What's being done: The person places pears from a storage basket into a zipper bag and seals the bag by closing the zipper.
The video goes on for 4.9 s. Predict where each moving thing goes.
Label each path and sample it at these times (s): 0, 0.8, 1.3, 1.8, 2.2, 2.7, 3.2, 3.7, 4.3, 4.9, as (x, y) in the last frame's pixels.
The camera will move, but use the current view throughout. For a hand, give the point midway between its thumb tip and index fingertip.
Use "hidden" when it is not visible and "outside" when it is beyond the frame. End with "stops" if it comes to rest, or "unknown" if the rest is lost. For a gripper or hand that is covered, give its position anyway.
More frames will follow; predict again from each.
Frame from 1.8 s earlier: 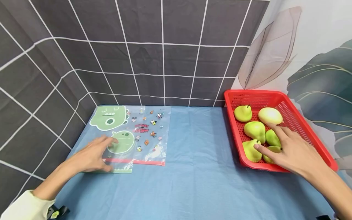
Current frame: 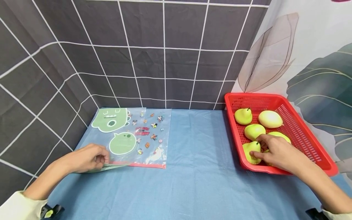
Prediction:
clear zipper bag with green cartoon print: (113, 137) (109, 137) (119, 139) (128, 143) (135, 146) (157, 137) (189, 113) (188, 123) stops
green pear: (252, 152) (251, 150) (253, 146) (254, 143) (256, 137) (257, 130) (257, 127) (255, 117) (231, 80) (208, 91)
left hand: (104, 165) (104, 151) (118, 142) unknown
right hand: (256, 150) (256, 148) (258, 144) (261, 141) (264, 135) (267, 127) (266, 125) (267, 116) (248, 78) (222, 85)

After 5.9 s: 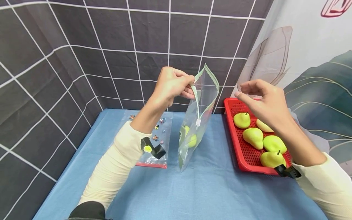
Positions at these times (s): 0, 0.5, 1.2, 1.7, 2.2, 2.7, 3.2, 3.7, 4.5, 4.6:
green pear: (272, 159) (272, 159) (272, 159) (272, 159) (271, 160) (271, 159) (268, 147) (257, 131) (247, 111) (246, 107)
right hand: (242, 90) (251, 103) (261, 127) (273, 146) (277, 157) (277, 157) (276, 145) (264, 130) (256, 111) (255, 108)

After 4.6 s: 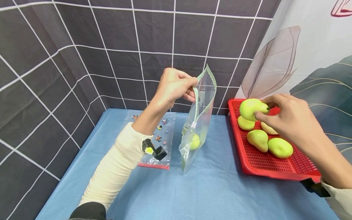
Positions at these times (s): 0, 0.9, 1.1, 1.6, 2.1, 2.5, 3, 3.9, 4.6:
green pear: (253, 109) (243, 85) (240, 78) (228, 65) (215, 78) (214, 94) (213, 102) (197, 137) (202, 138)
right hand: (261, 110) (256, 86) (255, 79) (242, 66) (229, 78) (226, 89) (224, 97) (239, 90) (250, 97)

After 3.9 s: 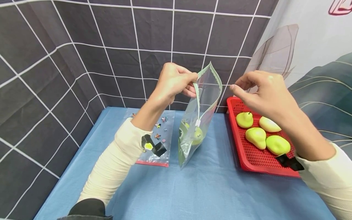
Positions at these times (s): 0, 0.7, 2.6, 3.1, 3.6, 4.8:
green pear: (278, 145) (278, 145) hidden (280, 144) (282, 138) (261, 108)
right hand: (238, 88) (249, 95) unknown

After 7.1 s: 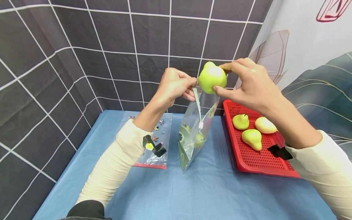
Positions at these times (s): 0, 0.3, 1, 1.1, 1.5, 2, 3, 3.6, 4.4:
clear zipper bag with green cartoon print: (197, 120) (198, 119) (196, 119) (195, 120) (194, 118) (196, 113) (185, 111) (185, 112) (182, 115)
green pear: (198, 139) (198, 140) (198, 141) (197, 141) (197, 135) (197, 128) hidden hidden hidden
green pear: (212, 78) (204, 106) (189, 122) (189, 122) (188, 121) (182, 120) (164, 126) stops
left hand: (199, 84) (199, 84) (200, 83) (199, 82) (193, 80) (181, 73) (168, 83) (164, 83) unknown
right hand: (221, 79) (222, 80) (207, 129) (201, 135) (200, 130) (232, 96) (223, 87) (223, 87) (221, 89)

